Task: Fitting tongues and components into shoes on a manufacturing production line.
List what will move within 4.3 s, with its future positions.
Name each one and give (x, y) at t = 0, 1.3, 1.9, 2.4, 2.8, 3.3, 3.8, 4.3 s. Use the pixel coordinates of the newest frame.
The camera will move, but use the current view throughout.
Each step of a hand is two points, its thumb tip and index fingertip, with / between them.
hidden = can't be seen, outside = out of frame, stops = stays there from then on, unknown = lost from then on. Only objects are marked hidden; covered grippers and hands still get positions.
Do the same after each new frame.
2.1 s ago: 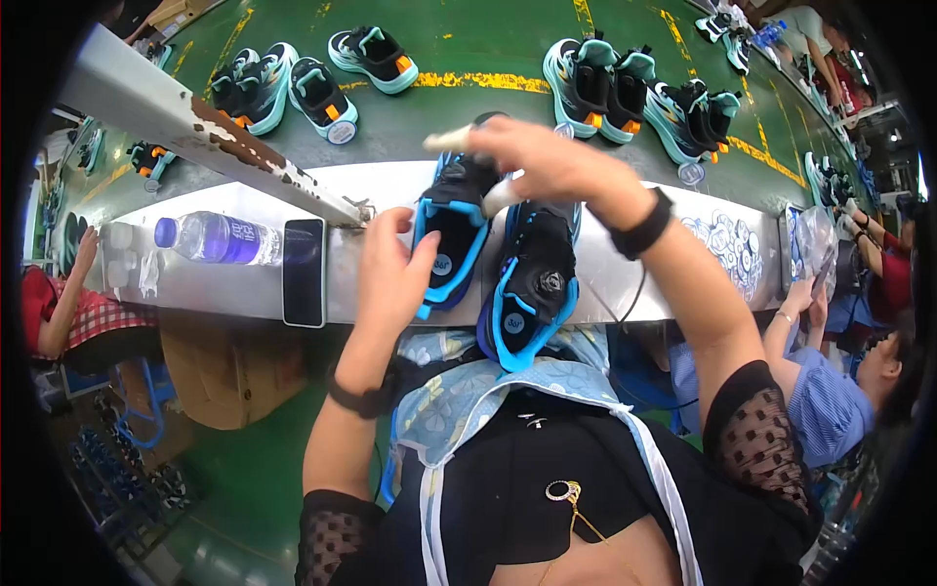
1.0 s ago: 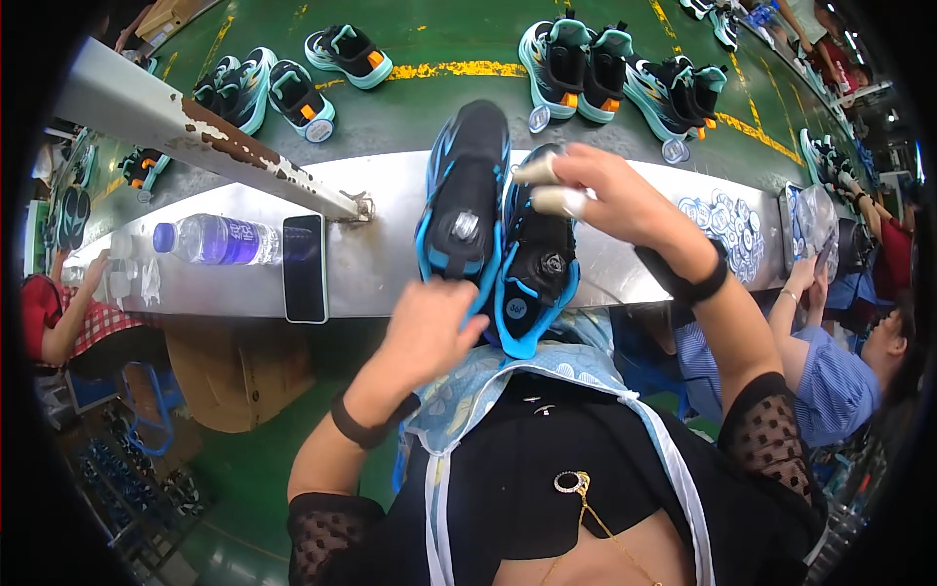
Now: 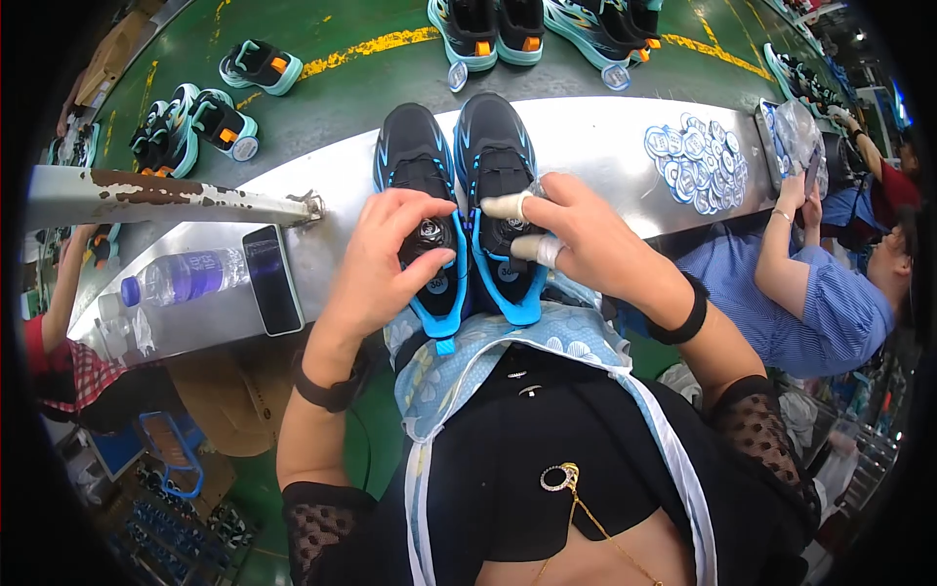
black and blue sneaker: (422, 220) (426, 219) (430, 214) (434, 205) (434, 206) (427, 210) (421, 210) (415, 208)
left hand: (436, 247)/(446, 214) (435, 246)/(446, 215) (441, 240)/(442, 202) (453, 247)/(457, 191) (439, 233)/(435, 174) (440, 246)/(441, 191) (435, 241)/(422, 209) (433, 248)/(412, 219)
right hand: (509, 249)/(527, 215) (511, 236)/(502, 185) (517, 254)/(525, 215) (541, 228)/(532, 177) (509, 168)/(495, 139) (451, 178)/(435, 145) (448, 176)/(433, 147) (431, 154)/(405, 120)

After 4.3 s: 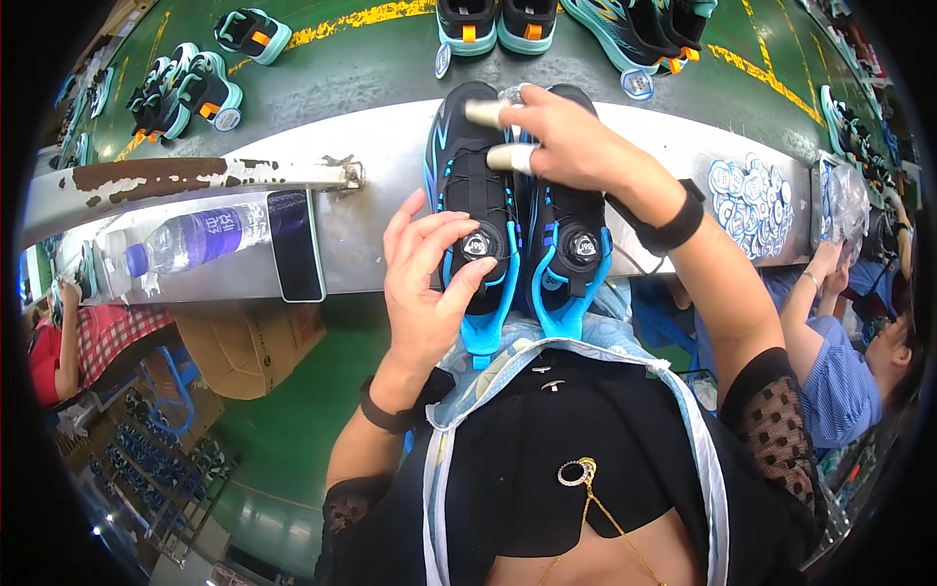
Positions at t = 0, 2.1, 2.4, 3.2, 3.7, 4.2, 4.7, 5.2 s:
black and blue sneaker: (473, 217) (459, 200) (467, 200) (460, 203) (461, 195) (435, 184) outside outside
black and blue sneaker: (568, 217) (568, 217) (568, 217) (568, 217) (547, 203) (527, 201) (586, 1) (599, 12)
black and mint sneaker: (467, 23) (467, 23) (467, 23) (467, 23) (467, 23) (467, 23) (467, 23) (371, 61)
black and mint sneaker: (527, 23) (527, 23) (527, 23) (527, 23) (527, 23) (527, 23) (527, 23) (438, 77)
black and mint sneaker: (615, 34) (615, 34) (615, 34) (615, 34) (615, 34) (615, 34) (662, 8) (652, 2)
black and mint sneaker: (679, 29) (679, 29) (679, 29) (679, 29) (679, 29) outside (703, 39) (697, 30)
left hand: (485, 265)/(469, 231) (424, 257)/(467, 260) (427, 253)/(468, 252) (435, 290)/(463, 277) (469, 302)/(463, 292) (492, 290)/(479, 290) (571, 2)/(556, 5) (447, 127)/(405, 128)
right hand: (497, 153)/(473, 105) (444, 267)/(438, 236) (453, 256)/(439, 223) (556, 192)/(538, 135) (592, 229)/(583, 182) (587, 65)/(543, 20) (694, 59)/(685, 24) (637, 212)/(625, 184)

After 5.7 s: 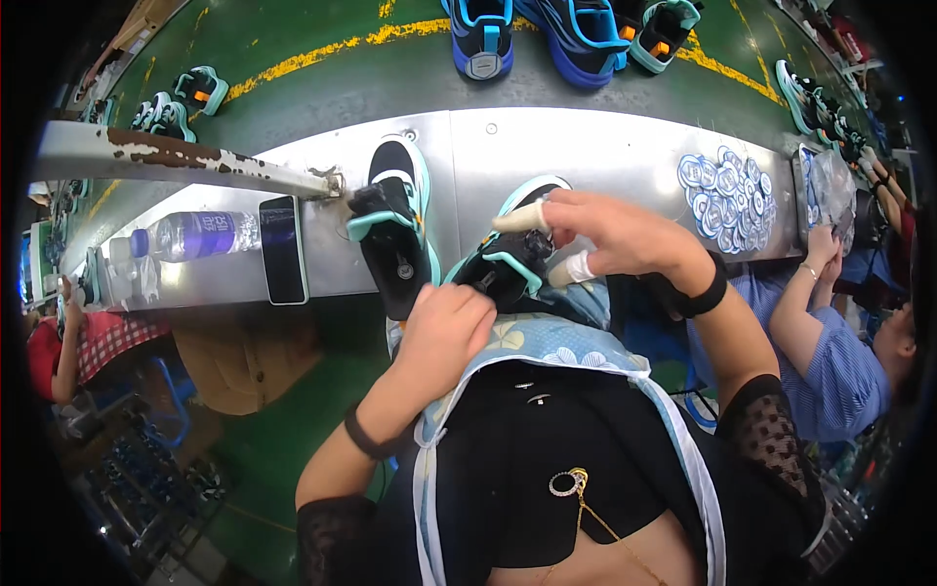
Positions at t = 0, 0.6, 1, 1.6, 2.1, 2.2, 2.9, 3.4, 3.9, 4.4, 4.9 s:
black and mint sneaker: (395, 227) (395, 227) (395, 227) (419, 228) (437, 224) (441, 234) (472, 236) (480, 243) (488, 221) (496, 235) (503, 232)
black and mint sneaker: (508, 252) (513, 238) (517, 235) (533, 266) (533, 266) (533, 266) (549, 227) (557, 236) (563, 219) (564, 232) (572, 227)
left hand: (490, 320)/(487, 315) (477, 267)/(489, 282) (484, 287)/(490, 298) (391, 241)/(390, 242) (477, 303)/(468, 280) (482, 312)/(474, 288) (509, 263)/(506, 238) (508, 271)/(521, 239) (489, 256)/(511, 227) (499, 276)/(512, 236) (514, 272)/(527, 229)
right hand: (562, 276)/(509, 227) (534, 260)/(487, 232) (525, 252)/(509, 217) (451, 230)/(407, 219) (479, 230)/(468, 201) (495, 228)/(480, 198) (552, 263)/(556, 234) (561, 269)/(569, 240) (565, 239)/(589, 220) (572, 267)/(574, 227) (585, 217)/(578, 179)

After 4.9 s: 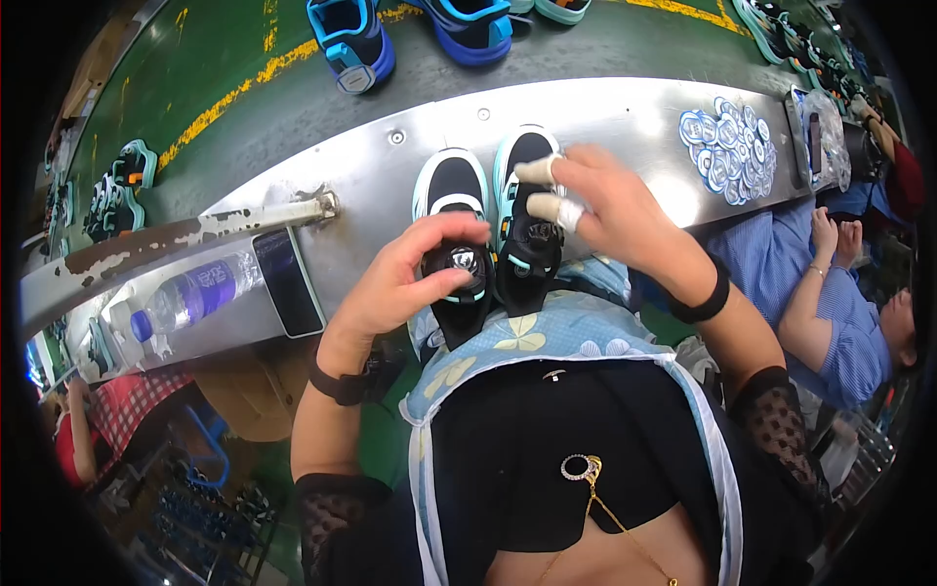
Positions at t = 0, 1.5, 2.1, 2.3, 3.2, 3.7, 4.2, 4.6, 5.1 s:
black and mint sneaker: (454, 246) (453, 245) (453, 245) (448, 244) (428, 236) (428, 244) (428, 233) (424, 237) (418, 158)
black and mint sneaker: (529, 217) (532, 211) (532, 212) (528, 216) (510, 215) (510, 215) (510, 215) (510, 215) (534, 181)
black and mint sneaker: (562, 10) (562, 10) (562, 10) (562, 10) (562, 10) (562, 10) (562, 10) (562, 10) outside
left hand: (473, 282)/(479, 236) (517, 257)/(539, 256) (517, 311)/(536, 303) (441, 331)/(445, 301) (502, 322)/(489, 279) (428, 266)/(462, 267) (433, 266)/(459, 277) (501, 339)/(495, 293) (456, 180)/(479, 200)
right hand: (536, 213)/(523, 174) (529, 254)/(516, 229) (573, 225)/(547, 179) (569, 256)/(553, 183) (508, 170)/(492, 158) (443, 276)/(430, 248) (481, 260)/(418, 243) (471, 90)/(419, 50) (562, 22)/outside

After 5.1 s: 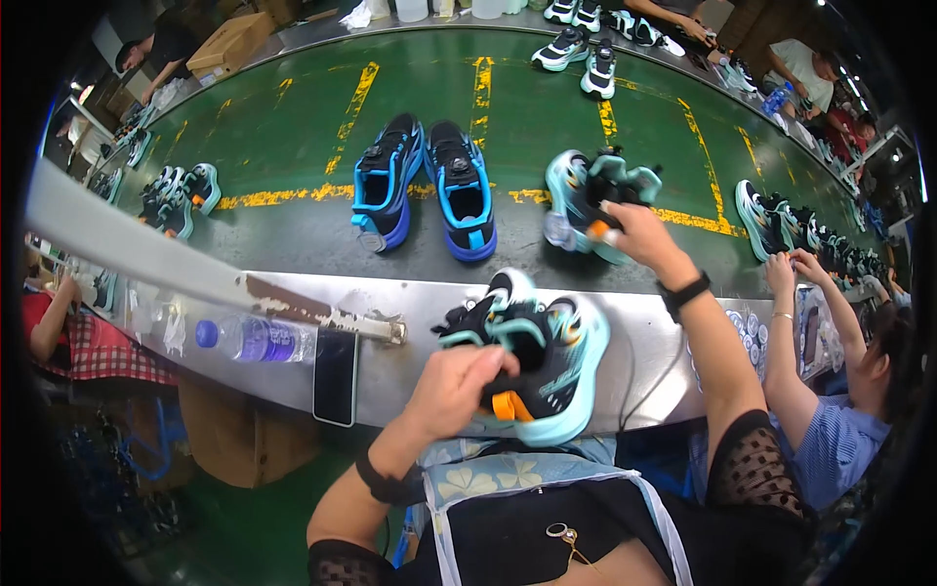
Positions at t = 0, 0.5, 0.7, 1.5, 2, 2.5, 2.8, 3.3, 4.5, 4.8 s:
black and mint sneaker: (483, 334) (538, 243) (493, 160) (506, 181) stops
black and mint sneaker: (553, 369) (593, 258) (538, 188) (552, 203) stops
black and mint sneaker: (574, 198) (634, 298) (593, 317) (542, 371) (542, 371) (542, 371) (542, 371) (527, 367) (558, 404) (560, 397)
black and mint sneaker: (622, 205) (679, 310) (653, 318) (575, 374) (578, 384) (575, 379) (580, 377) (577, 393) (601, 386) (602, 380)
left hand: (504, 358)/(513, 373) (566, 236)/(560, 250) (531, 189)/(524, 191) (557, 427)/(561, 426) (548, 408)/(555, 405) (567, 394)/(563, 414) (558, 414)/(556, 415) (492, 354)/(487, 355) (548, 401)/(545, 392) (571, 413)/(567, 397)
right hand: (605, 237)/(601, 215) (653, 361)/(654, 345) (620, 383)/(622, 365) (595, 392)/(567, 362) (613, 390)/(571, 377) (591, 393)/(576, 366) (599, 375)/(591, 344) (548, 365)/(527, 343) (609, 402)/(594, 377) (605, 393)/(596, 370)

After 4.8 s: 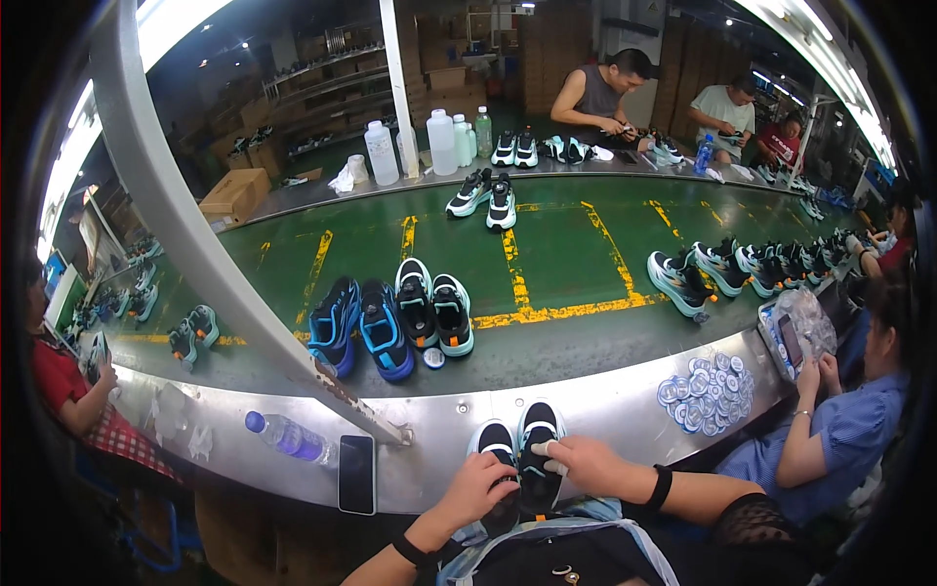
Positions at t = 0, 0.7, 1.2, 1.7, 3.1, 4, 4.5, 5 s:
black and mint sneaker: (495, 472) (503, 469) (510, 476) (514, 471) (505, 470) stops
left hand: (516, 489)/(512, 477) (514, 487)/(521, 474) (518, 492)/(526, 479) (527, 488)/(528, 472) (523, 489)/(508, 462) (543, 478)/(560, 484) (544, 470)/(561, 470) (495, 497)/(517, 504)
right hand: (547, 468)/(532, 450) (547, 462)/(546, 444) (549, 470)/(556, 449) (551, 464)/(561, 446) (521, 443)/(512, 430) (562, 465)/(545, 445) (558, 464)/(546, 450) (555, 458)/(540, 439)

